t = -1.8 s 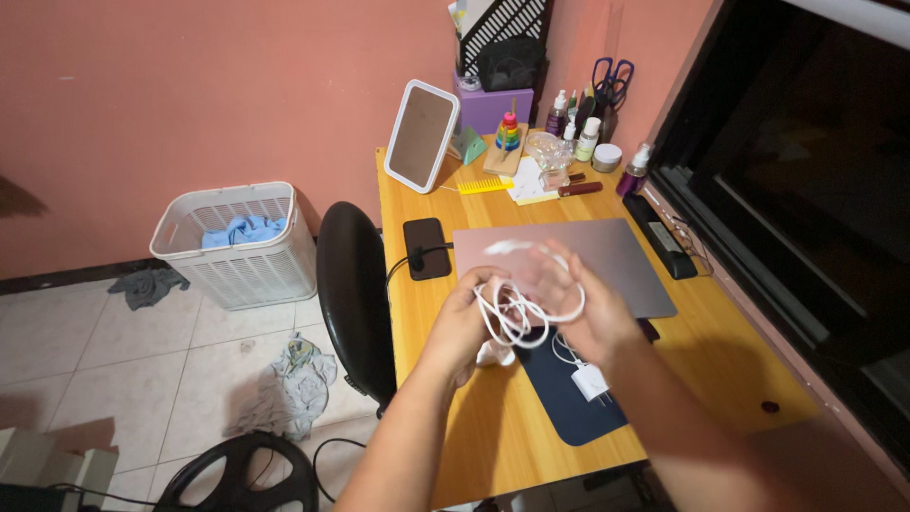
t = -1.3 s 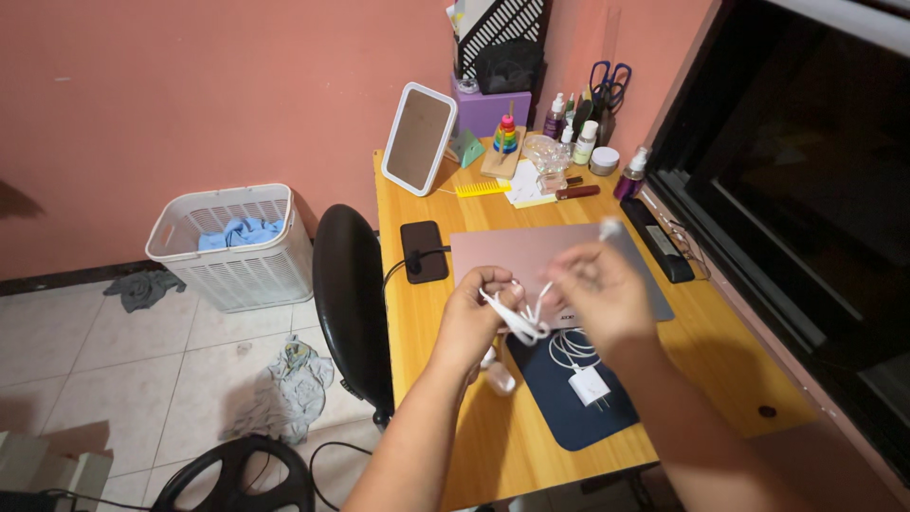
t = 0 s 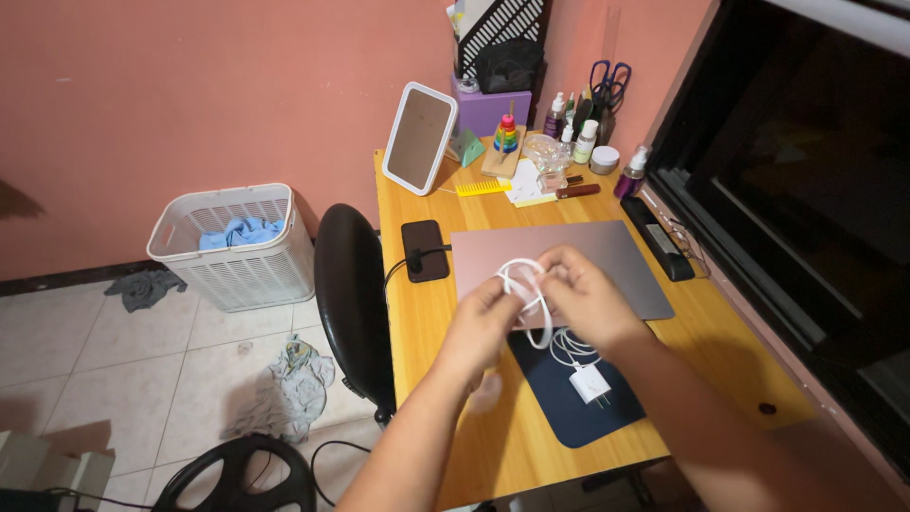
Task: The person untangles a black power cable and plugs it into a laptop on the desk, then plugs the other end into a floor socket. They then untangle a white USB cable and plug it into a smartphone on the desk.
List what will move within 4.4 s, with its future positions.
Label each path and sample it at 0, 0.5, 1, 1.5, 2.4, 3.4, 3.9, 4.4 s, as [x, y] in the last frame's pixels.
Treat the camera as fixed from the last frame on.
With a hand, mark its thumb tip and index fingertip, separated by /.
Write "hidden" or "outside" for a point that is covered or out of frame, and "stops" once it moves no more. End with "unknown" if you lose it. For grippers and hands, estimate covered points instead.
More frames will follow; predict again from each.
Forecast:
white USB cable with charger: [529, 299] [539, 285] [524, 305] [516, 306] [545, 323] [539, 285] [576, 249] [536, 267]
left hand: [520, 293]/[527, 294] [486, 268]/[492, 278] [530, 300]/[517, 282] [509, 307]/[500, 250] [532, 309]/[551, 294] [538, 304]/[523, 271] [548, 268]/[547, 233] [504, 254]/[512, 237]
right hand: [540, 277]/[536, 270] [581, 250]/[578, 248] [536, 274]/[531, 272] [558, 298]/[535, 265] [606, 233]/[613, 221] [584, 246]/[565, 253] [620, 57]/[596, 57] [584, 235]/[570, 233]

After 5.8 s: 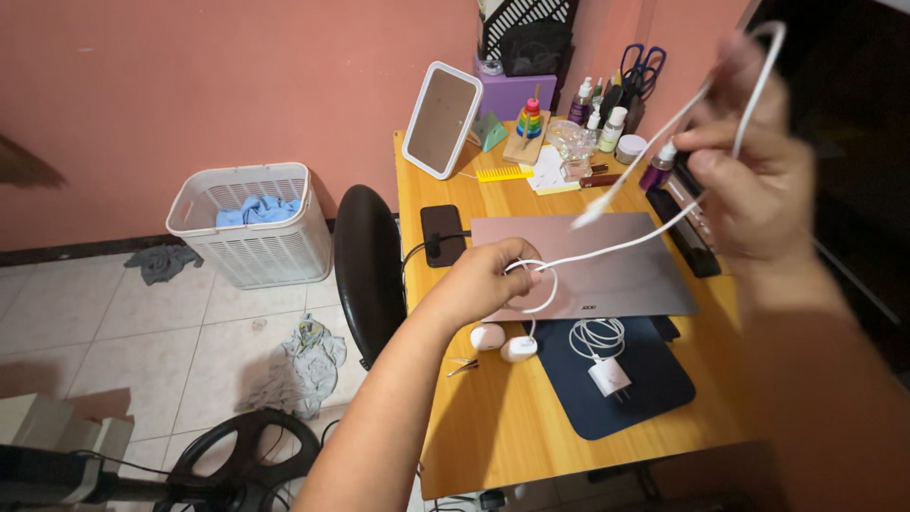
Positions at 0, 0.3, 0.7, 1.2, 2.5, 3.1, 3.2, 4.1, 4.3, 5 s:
white USB cable with charger: [597, 253] [598, 257] [562, 253] [524, 255] [526, 240] [502, 156] [505, 150] [581, 210] [559, 184] [491, 92]
left hand: [534, 278]/[533, 270] [525, 247]/[529, 252] [503, 222]/[509, 226] [511, 225]/[514, 224] [416, 90]/[440, 97] [418, 50]/[440, 13] [415, 41]/[428, 20] [527, 219]/[520, 194] [559, 194]/[563, 211] outside/[305, 1]
right hand: [695, 165]/[681, 161] [677, 147]/[649, 152] [645, 233]/[633, 236] [534, 272]/[547, 263] [599, 230]/[588, 228] [582, 237]/[572, 235] [580, 245]/[572, 243] [550, 183]/[546, 189] [566, 176]/[567, 168] [549, 263]/[546, 273]

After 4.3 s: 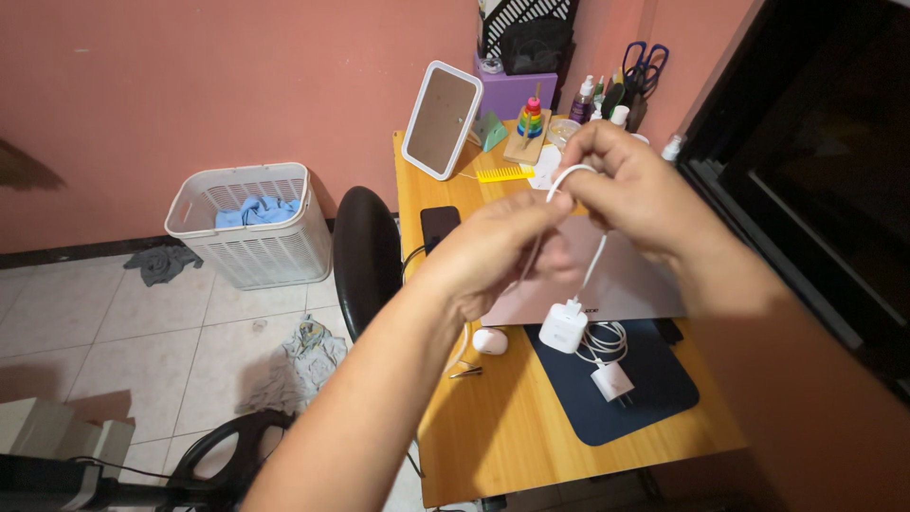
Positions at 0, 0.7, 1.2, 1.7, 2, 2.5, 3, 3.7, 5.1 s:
white USB cable with charger: [557, 188] [487, 94] [503, 210] [531, 247] [486, 240] [472, 296] [490, 324] [482, 279] [482, 291]
black smartphone: [439, 225] [439, 225] [439, 225] [439, 225] [439, 225] [439, 225] [439, 225] [429, 134] [435, 72]
left hand: [558, 197]/[562, 215] outside/[293, 5] outside/[362, 2] [488, 1]/[499, 25] [360, 58]/[372, 67] [428, 341]/[431, 341] [439, 223]/[416, 212] [473, 228]/[429, 194] [408, 132]/[405, 123]
right hand: [565, 180]/[565, 171] [549, 266]/[547, 277] [554, 321]/[553, 336] [583, 300]/[517, 302] [598, 332]/[592, 334] [669, 144]/[636, 133] [538, 276]/[531, 295] [483, 207]/[475, 223] [519, 187]/[508, 191]

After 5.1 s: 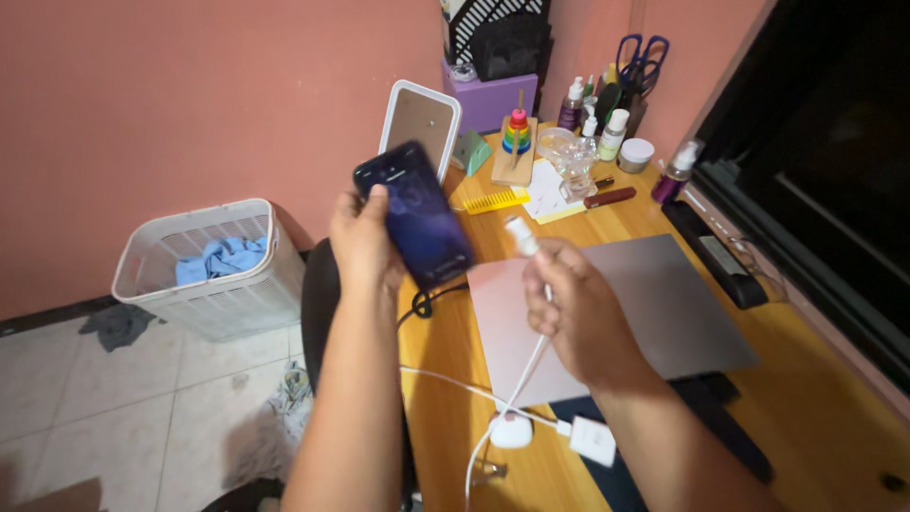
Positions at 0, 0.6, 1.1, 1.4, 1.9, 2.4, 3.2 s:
white USB cable with charger: [505, 408] outside outside outside outside outside outside
black smartphone: [415, 216] [554, 290] [593, 396] [549, 355] [569, 326] [480, 328] [562, 395]
left hand: [381, 189]/[376, 176] [475, 233]/[475, 194] [473, 370]/[626, 349] [448, 330]/[556, 291] [451, 278]/[590, 248] [340, 321]/[479, 228] [444, 374]/[569, 323]
right hand: [536, 260]/[522, 264] [717, 366]/[664, 358] [721, 471]/[703, 470] [745, 482]/[676, 469] [714, 464]/[673, 433] outside outside

